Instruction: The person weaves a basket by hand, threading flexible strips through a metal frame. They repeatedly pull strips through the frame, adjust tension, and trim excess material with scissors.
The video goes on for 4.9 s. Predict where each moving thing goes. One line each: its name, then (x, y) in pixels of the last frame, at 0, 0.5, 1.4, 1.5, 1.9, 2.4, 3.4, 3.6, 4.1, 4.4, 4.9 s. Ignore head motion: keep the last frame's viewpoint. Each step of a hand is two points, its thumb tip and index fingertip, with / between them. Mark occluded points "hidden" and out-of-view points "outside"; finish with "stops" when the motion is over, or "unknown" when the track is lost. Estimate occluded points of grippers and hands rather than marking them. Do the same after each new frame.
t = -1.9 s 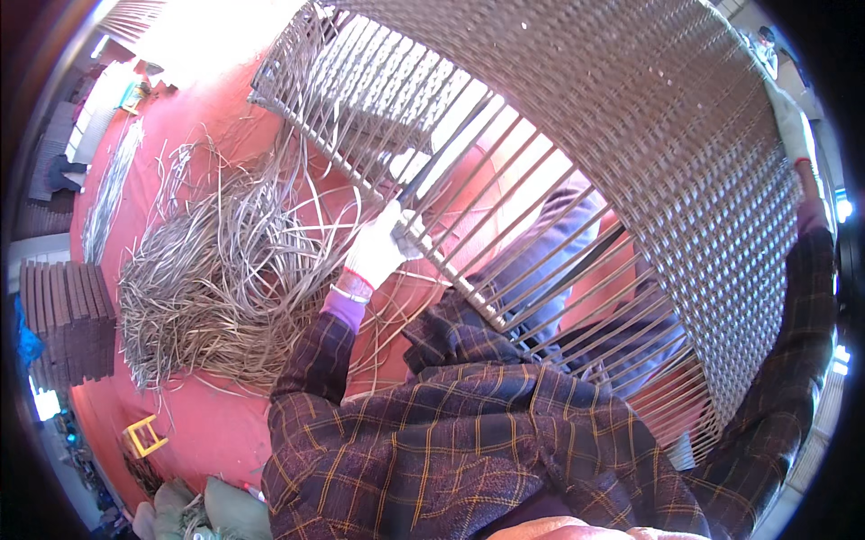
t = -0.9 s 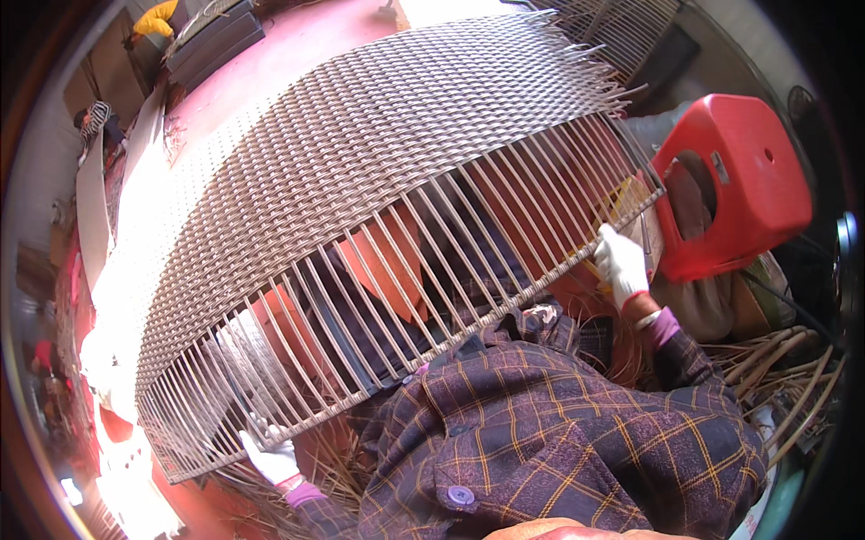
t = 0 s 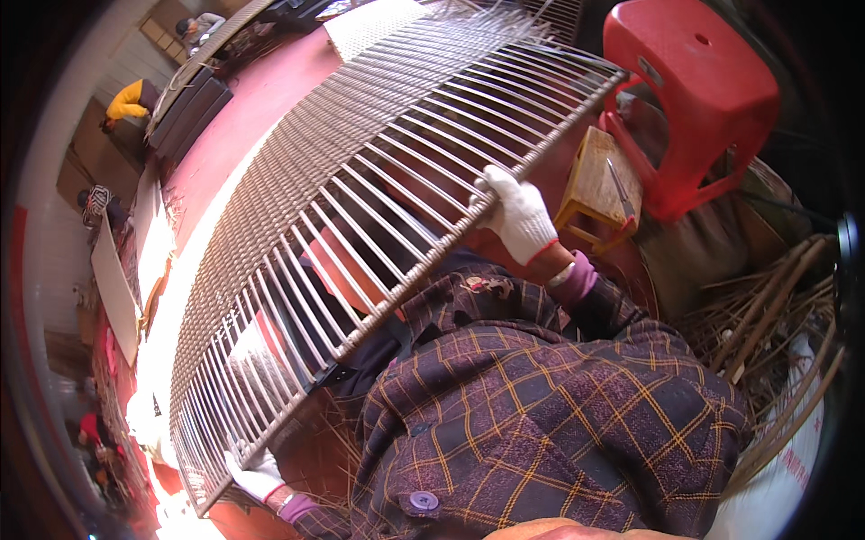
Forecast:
partly woven metal frame panel: (331, 182) (299, 192) (286, 221) (280, 225) (274, 235) (284, 229) (179, 365) (177, 358) (201, 303) (279, 247) (279, 247)
left hand: (224, 452)/(230, 439) (226, 449)/(235, 440) (296, 333)/(302, 313) (295, 331)/(302, 311) (320, 284)/(342, 264) (370, 319)/(387, 295) (529, 430)/(534, 428) (520, 428)/(521, 425) (536, 454)/(538, 454) (344, 497)/(350, 496) (405, 356)/(418, 343)
right hand: (496, 167)/(481, 183) (464, 139)/(455, 152) (489, 42)/(494, 48) (487, 35)/(484, 45) (471, 50)/(473, 47) (473, 69)/(462, 38) (207, 450)/(214, 455) (214, 456)/(223, 459) (236, 457)/(250, 456) (307, 389)/(309, 398) (583, 377)/(584, 382)

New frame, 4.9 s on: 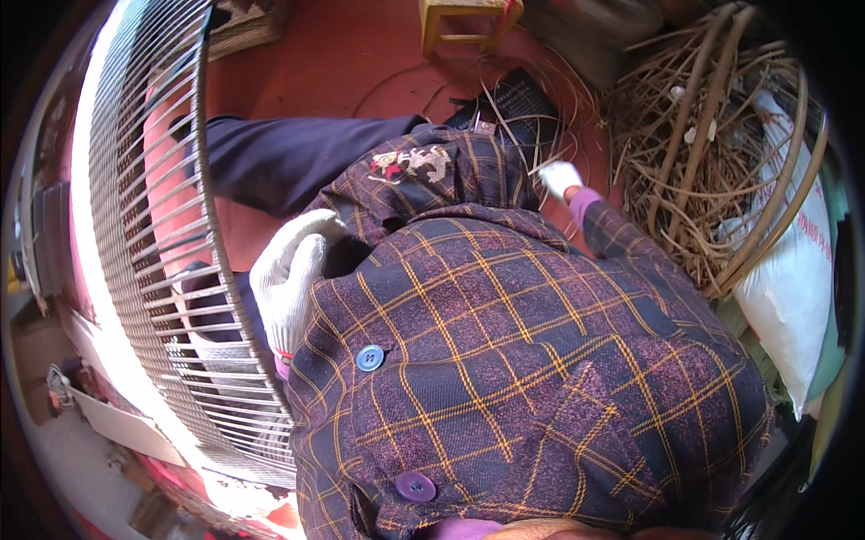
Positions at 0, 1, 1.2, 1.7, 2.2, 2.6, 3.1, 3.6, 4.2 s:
bunch of flexible rattan strips: (541, 142) (499, 142) (509, 141) (505, 88) (370, 148) (238, 177) (242, 243) (277, 190) (376, 63)
left hand: (316, 243)/(324, 219) (348, 215)/(353, 203) (347, 215)/(351, 203) (499, 93)/(487, 34) (247, 82)/(289, 89) unknown
right hand: (540, 174)/(543, 179) (504, 151)/(503, 148) (519, 154)/(523, 152) (539, 91)/(550, 83) outside (466, 160)/(449, 144) (482, 136)/(472, 119) (406, 115)/(410, 111) (401, 37)/(382, 44)

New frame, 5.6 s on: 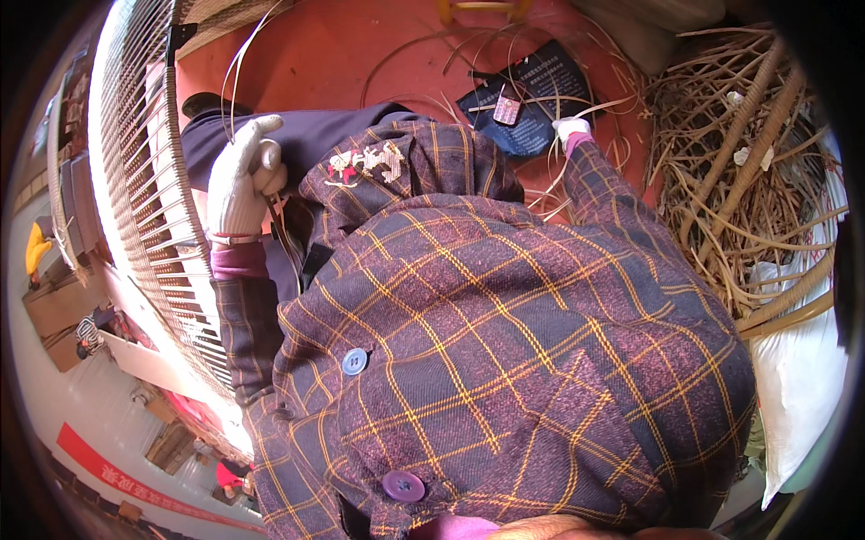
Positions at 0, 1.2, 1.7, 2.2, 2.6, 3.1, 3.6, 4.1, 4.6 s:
bunch of flexible rattan strips: (250, 155) (250, 148) (249, 149) (182, 164) (181, 176) (177, 121) (216, 143) (236, 183) (232, 246)
left hand: (255, 128)/(277, 123) (247, 131)/(278, 130) (247, 138)/(276, 133) (128, 139)/(167, 69) (125, 192)/(146, 161) (152, 170)/(174, 139) (178, 169)/(226, 138) (125, 221)/(141, 191) (189, 248)/(181, 238)

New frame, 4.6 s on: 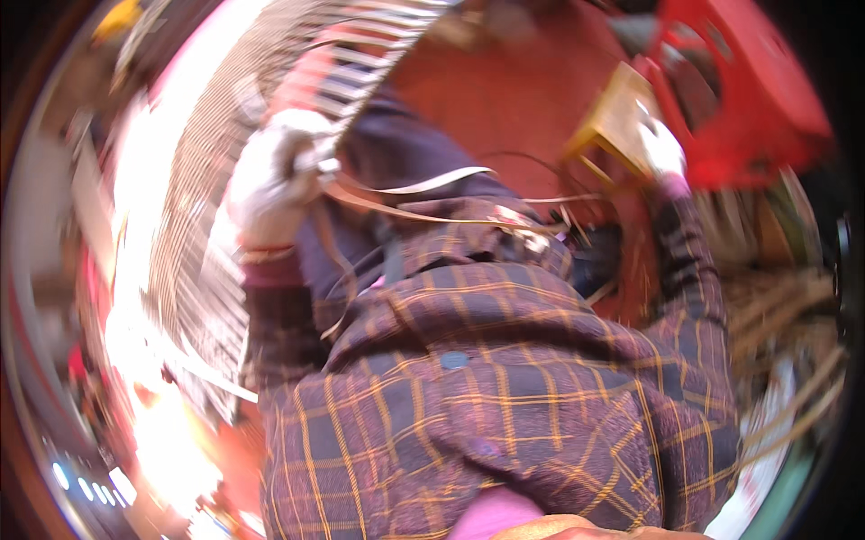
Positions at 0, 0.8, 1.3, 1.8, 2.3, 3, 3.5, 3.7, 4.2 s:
bunch of flexible rattan strips: (345, 189) (357, 153) (374, 273) (278, 266) (182, 287) (171, 286) (222, 242) (223, 234) (184, 277)
red-handled scissors: (641, 128) (625, 91) (293, 51) (251, 33) (203, 82) stops
left hand: (309, 153)/(310, 139) (375, 189)/(384, 214) (374, 313)/(395, 299) (281, 297)/(314, 291) (188, 276)/(208, 269) (154, 304)/(167, 282) (185, 245)/(202, 232) (196, 243)/(207, 226) (200, 310)/(203, 285)
right hand: (637, 131)/(642, 123) (639, 110)/(635, 110) (283, 24)/(282, 34) (269, 18)/(268, 16) (207, 194)/(219, 193) unknown

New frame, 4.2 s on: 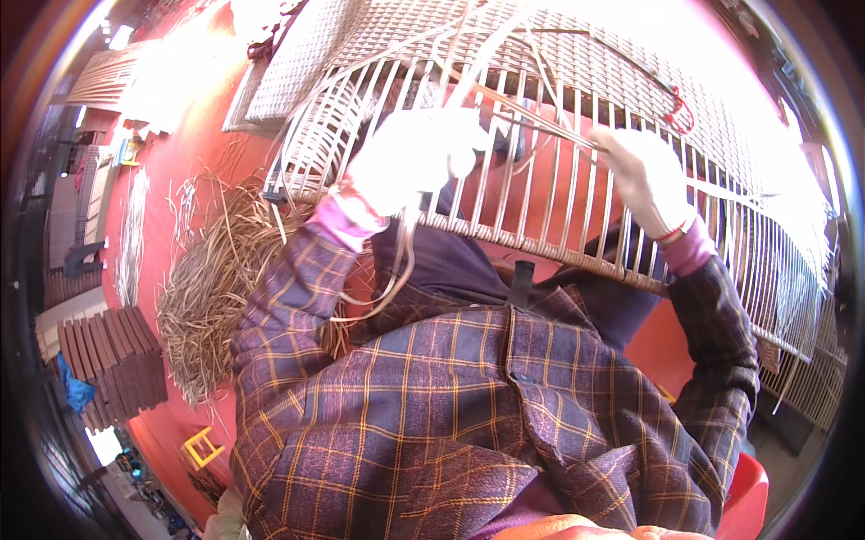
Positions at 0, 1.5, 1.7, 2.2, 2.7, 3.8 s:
bunch of flexible rattan strips: (466, 101) (340, 167) (345, 165) (357, 179) (354, 210) (367, 203)
left hand: (452, 146)/(473, 136) (334, 189)/(333, 176) (335, 191)/(330, 177) (325, 236)/(332, 225) (277, 240)/(281, 230) (360, 236)/(370, 224)
right hand: (609, 153)/(598, 134) (340, 181)/(323, 164) (354, 177)/(331, 160) (387, 125)/(367, 118) (411, 118)/(393, 119) (374, 279)/(359, 259)

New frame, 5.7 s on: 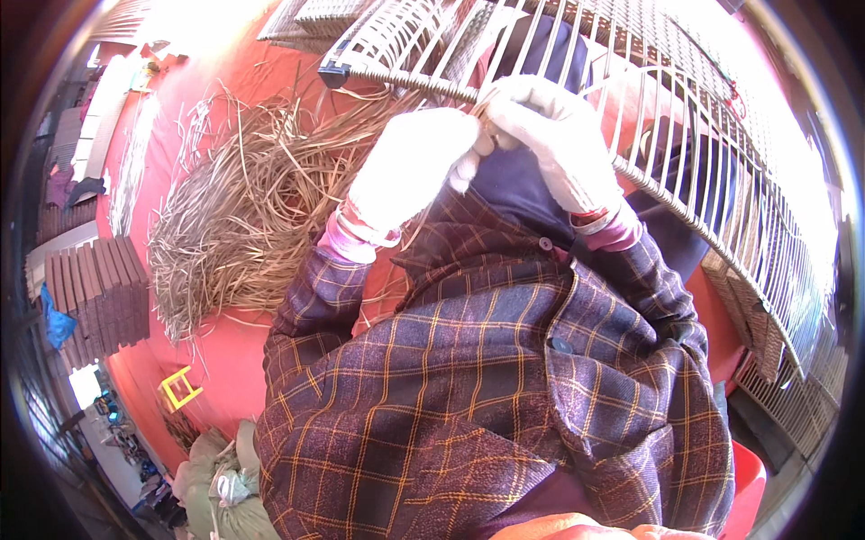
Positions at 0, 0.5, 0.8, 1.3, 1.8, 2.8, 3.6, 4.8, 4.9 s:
partly woven metal frame panel: (662, 81) (662, 81) (662, 81) (662, 81) (614, 38) (610, 34) (589, 31) (611, 27) (610, 26)
bunch of flexible rattan strips: (478, 113) (477, 111) (475, 121) (467, 126) (309, 70) (359, 69) (364, 88) (390, 132) (397, 133)
left hand: (470, 133)/(485, 148) (472, 135)/(480, 127) (462, 137)/(477, 143) (461, 130)/(456, 151) (311, 87)/(317, 77) (349, 73)/(372, 75) (354, 97)/(377, 95) (378, 126)/(390, 139) (386, 130)/(397, 142)
right hand: (505, 108)/(486, 114) (490, 111)/(480, 107) (489, 116)/(480, 113) (476, 126)/(470, 112) (421, 97)/(403, 68) (447, 120)/(425, 95) (450, 150)/(418, 119) (527, 209)/(477, 167) (527, 209)/(479, 169)

